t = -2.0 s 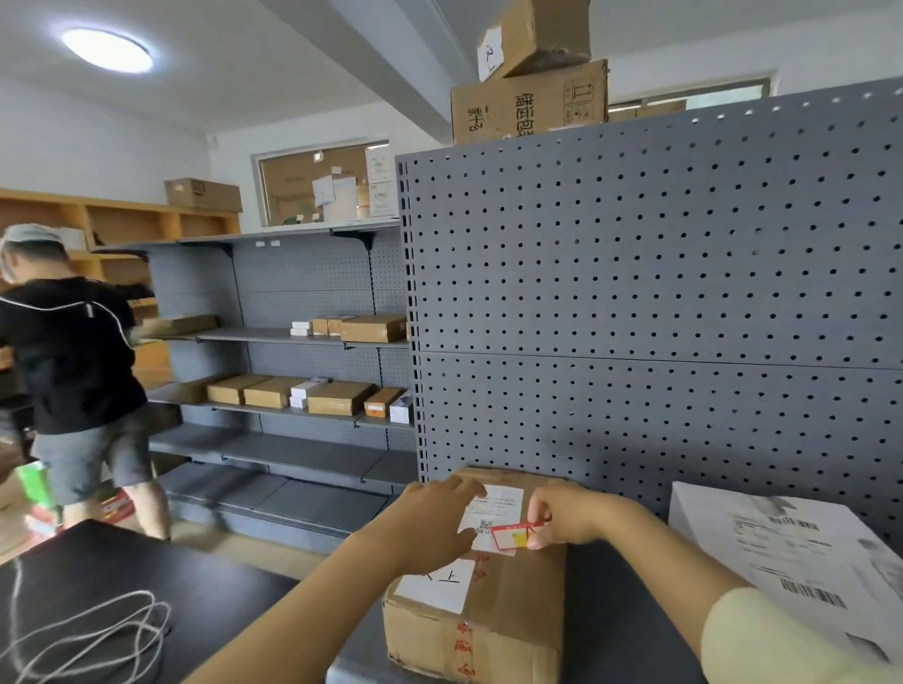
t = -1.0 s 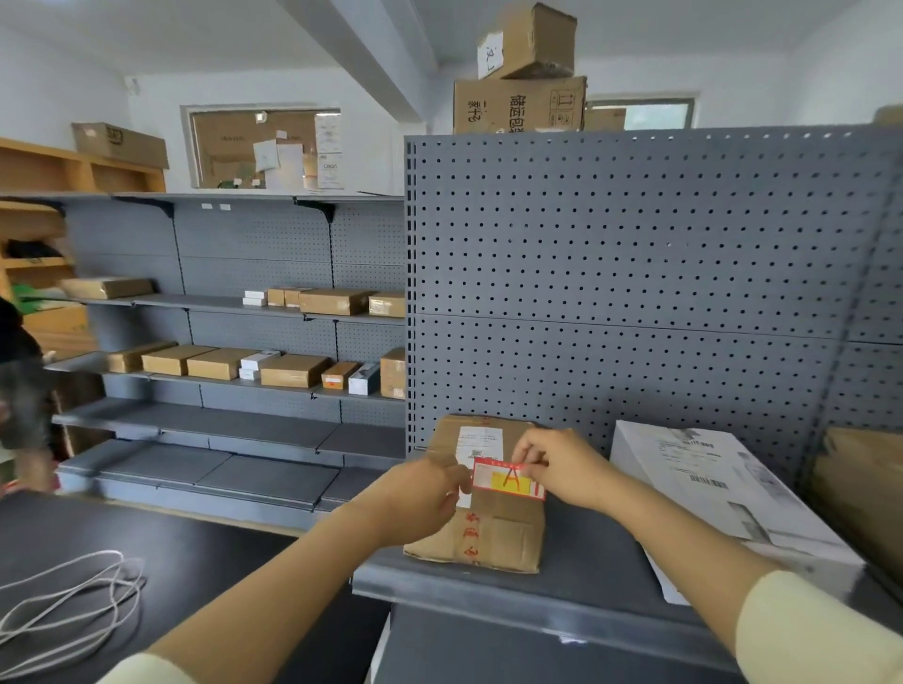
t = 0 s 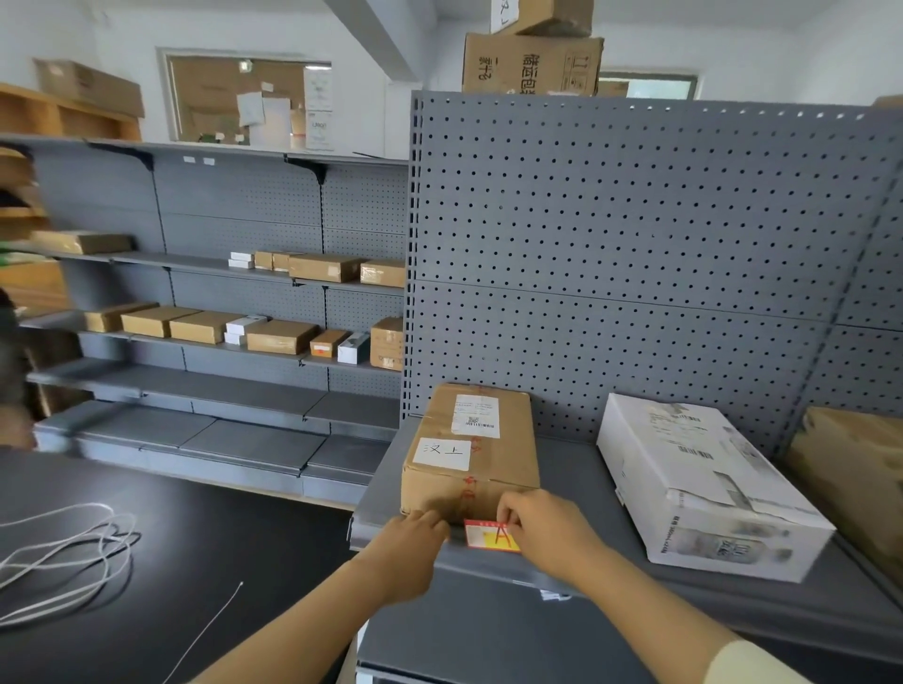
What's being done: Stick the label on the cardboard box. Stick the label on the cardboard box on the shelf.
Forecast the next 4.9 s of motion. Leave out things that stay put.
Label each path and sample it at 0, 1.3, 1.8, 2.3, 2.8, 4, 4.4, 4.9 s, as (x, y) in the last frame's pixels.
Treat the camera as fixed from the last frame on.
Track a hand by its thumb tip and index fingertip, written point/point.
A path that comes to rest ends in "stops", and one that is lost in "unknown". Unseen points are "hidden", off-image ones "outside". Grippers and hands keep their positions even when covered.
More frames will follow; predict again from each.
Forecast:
left hand: (422, 549)/(442, 529) (482, 536)/(497, 525) (578, 532)/(590, 525) (868, 619)/(859, 596) outside outside outside/(889, 449) (896, 470)/(879, 468)
right hand: (517, 516)/(501, 523) (538, 521)/(525, 518) (667, 563)/(646, 545) outside outside outside outside outside

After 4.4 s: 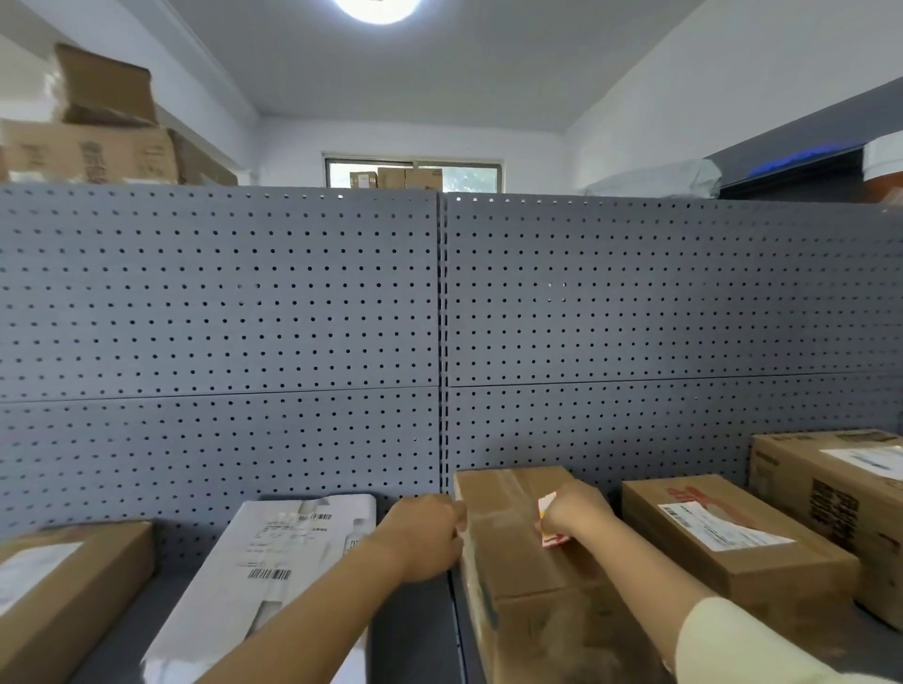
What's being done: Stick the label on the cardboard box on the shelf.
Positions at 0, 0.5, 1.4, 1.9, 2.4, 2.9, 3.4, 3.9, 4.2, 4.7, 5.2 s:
red and yellow label marked B: (550, 519) (499, 522) outside outside outside outside outside outside outside stops
left hand: (457, 531)/(460, 521) (439, 553)/(440, 550) outside outside outside outside outside outside outside outside outside
right hand: (541, 513)/(556, 514) (501, 511)/(499, 507) outside outside outside outside outside outside outside outside outside

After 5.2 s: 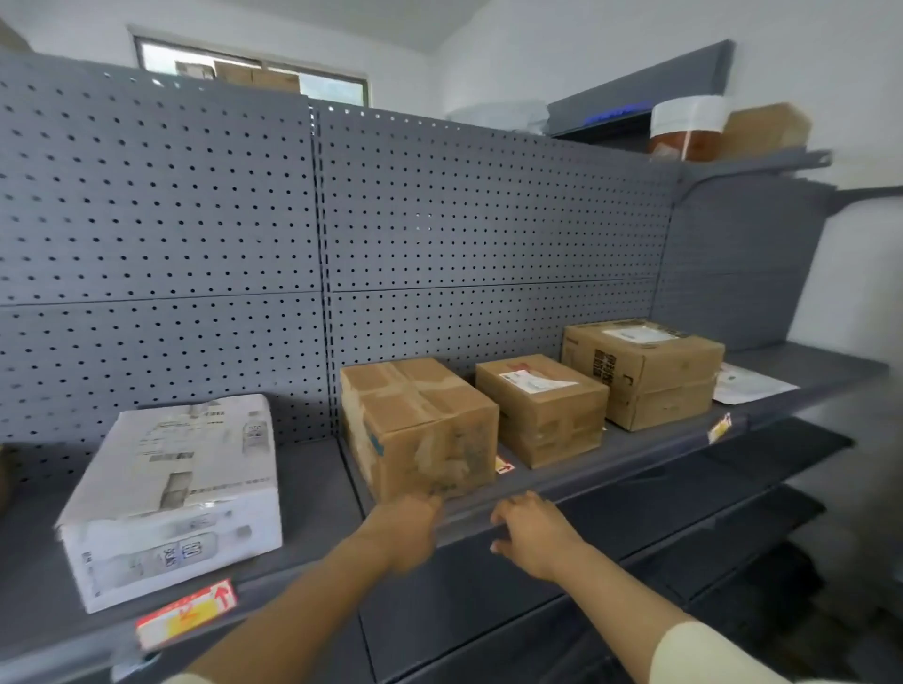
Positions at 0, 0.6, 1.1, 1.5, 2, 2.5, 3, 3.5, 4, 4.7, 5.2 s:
red and yellow label marked C: (502, 464) (502, 464) (494, 450) (492, 450) (498, 450) (505, 451) (513, 451) (495, 494) (463, 515) (454, 515) (454, 515)
left hand: (427, 525)/(428, 513) (489, 507)/(488, 493) (468, 513)/(470, 506) (466, 511)/(467, 501) (468, 508)/(467, 499) (464, 498)/(464, 492) (463, 528)/(463, 503) (456, 548)/(461, 523) (458, 559)/(457, 507) (551, 478)/(550, 458) (677, 451)/(667, 437)
right hand: (490, 538)/(493, 511) (550, 477)/(556, 480) (505, 452)/(501, 461) (501, 456)/(504, 463) (498, 461)/(505, 467) (511, 445)/(506, 449) (539, 436)/(530, 436) (514, 466)/(506, 475) (471, 485)/(458, 486) (581, 455)/(578, 452) (741, 456)/(734, 450)

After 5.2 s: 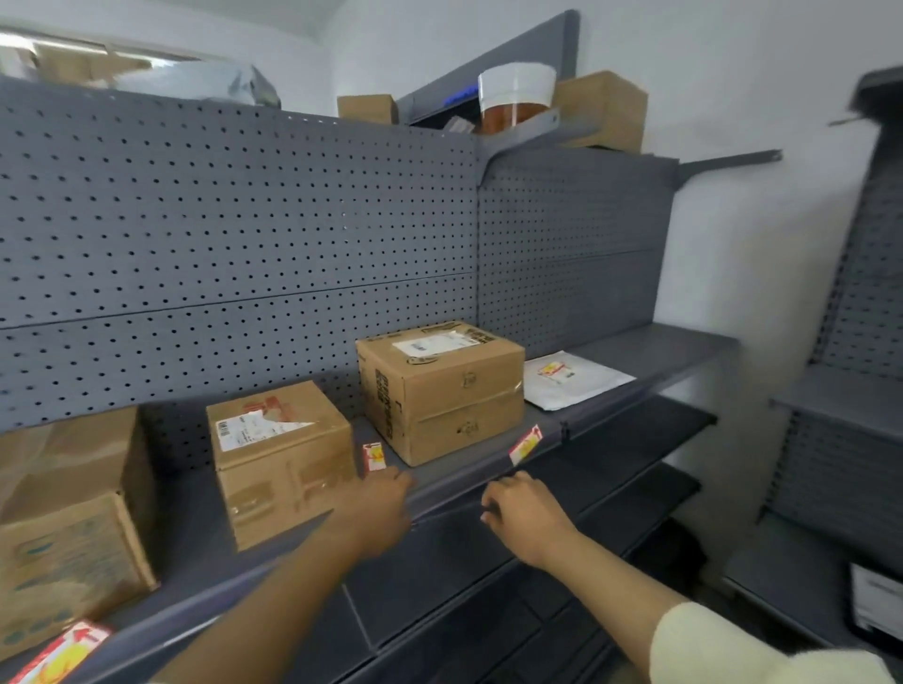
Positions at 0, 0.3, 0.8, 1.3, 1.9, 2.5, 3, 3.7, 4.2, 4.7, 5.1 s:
red and yellow label marked D: (525, 444) (525, 444) (525, 444) (523, 448) (517, 452) (519, 449) (434, 455) (322, 520) (325, 521) (320, 532) (316, 547)
left hand: (406, 507)/(407, 485) (490, 488)/(488, 466) (523, 440)/(520, 428) (513, 435)/(503, 423) (461, 471)/(454, 449) (446, 485)/(440, 463) (372, 517)/(366, 487) (253, 581)/(257, 547) (275, 576)/(284, 540) (278, 582)/(289, 549) (276, 584)/(285, 552)
right hand: (484, 503)/(486, 492) (564, 485)/(564, 475) (585, 442)/(585, 436) (546, 425)/(533, 413) (533, 424)/(521, 427) (540, 425)/(518, 427) (452, 438)/(426, 436) (348, 498)/(323, 501) (344, 498)/(325, 505) (328, 504)/(317, 512) (324, 523)/(307, 527)

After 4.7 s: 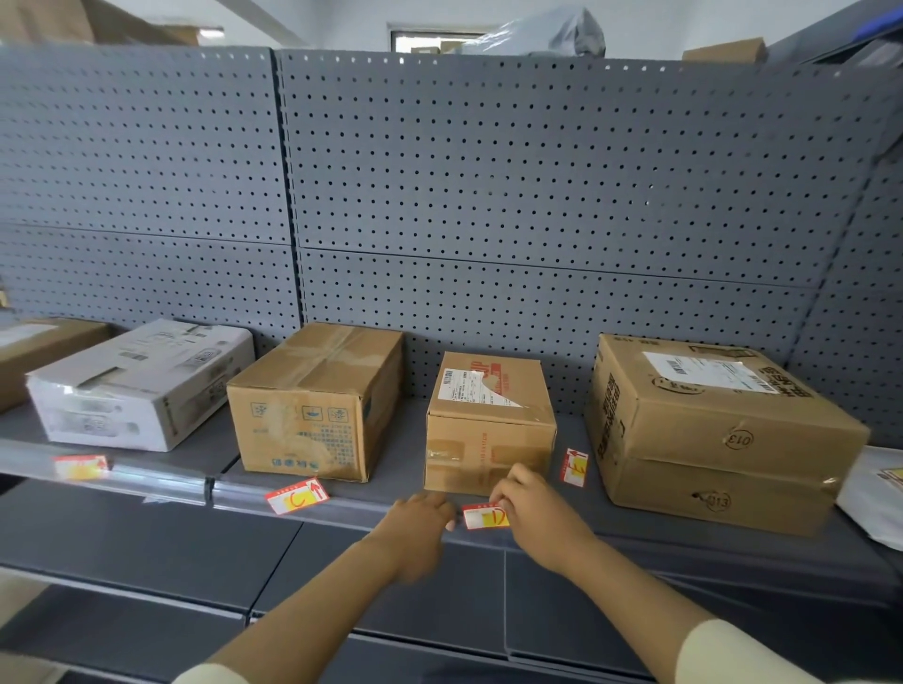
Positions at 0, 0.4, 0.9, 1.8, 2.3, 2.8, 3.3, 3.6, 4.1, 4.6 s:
red and yellow label marked D: (487, 516) (478, 528) (476, 531) (505, 530) stops
red and yellow label marked E: (574, 467) (574, 467) (574, 467) (574, 467) (574, 467) (591, 454) (579, 456) (597, 465) (633, 483) (680, 506)
left hand: (437, 538)/(457, 513) (435, 538)/(454, 514) (440, 526)/(455, 509) (516, 501)/(518, 501) (602, 485)/(604, 483) (590, 464)/(577, 447) (573, 468)/(556, 458) (580, 460)/(566, 446) (595, 458)/(590, 452) (666, 505)/(661, 497)
right hand: (504, 495)/(491, 495) (495, 509)/(479, 503) (487, 504)/(481, 505) (596, 515)/(583, 512) (764, 538)/(742, 534) unknown

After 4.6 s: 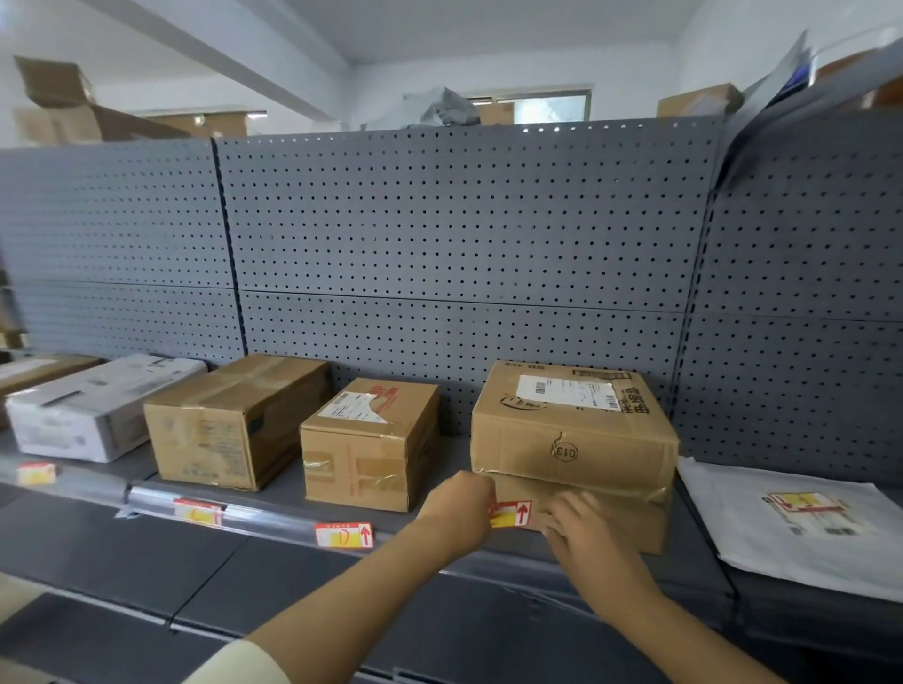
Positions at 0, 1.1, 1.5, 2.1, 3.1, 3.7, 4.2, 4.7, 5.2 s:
red and yellow label marked E: (509, 515) (605, 540) (578, 555) (566, 555) (566, 554) (564, 555) (546, 565) (539, 571) (553, 566)
left hand: (482, 510)/(486, 504) (526, 534)/(541, 508) (504, 568)/(516, 545) (506, 581)/(526, 542) (503, 582)/(520, 543) (505, 586)/(524, 542) (499, 581)/(521, 549) (500, 582)/(520, 552) (520, 557)/(533, 529)
right hand: (540, 520)/(532, 504) (634, 537)/(633, 544) (602, 545)/(593, 550) (585, 540)/(573, 535) (586, 542)/(579, 539) (584, 541)/(576, 538) (562, 549)/(554, 546) (560, 549)/(553, 551) (580, 543)/(574, 540)

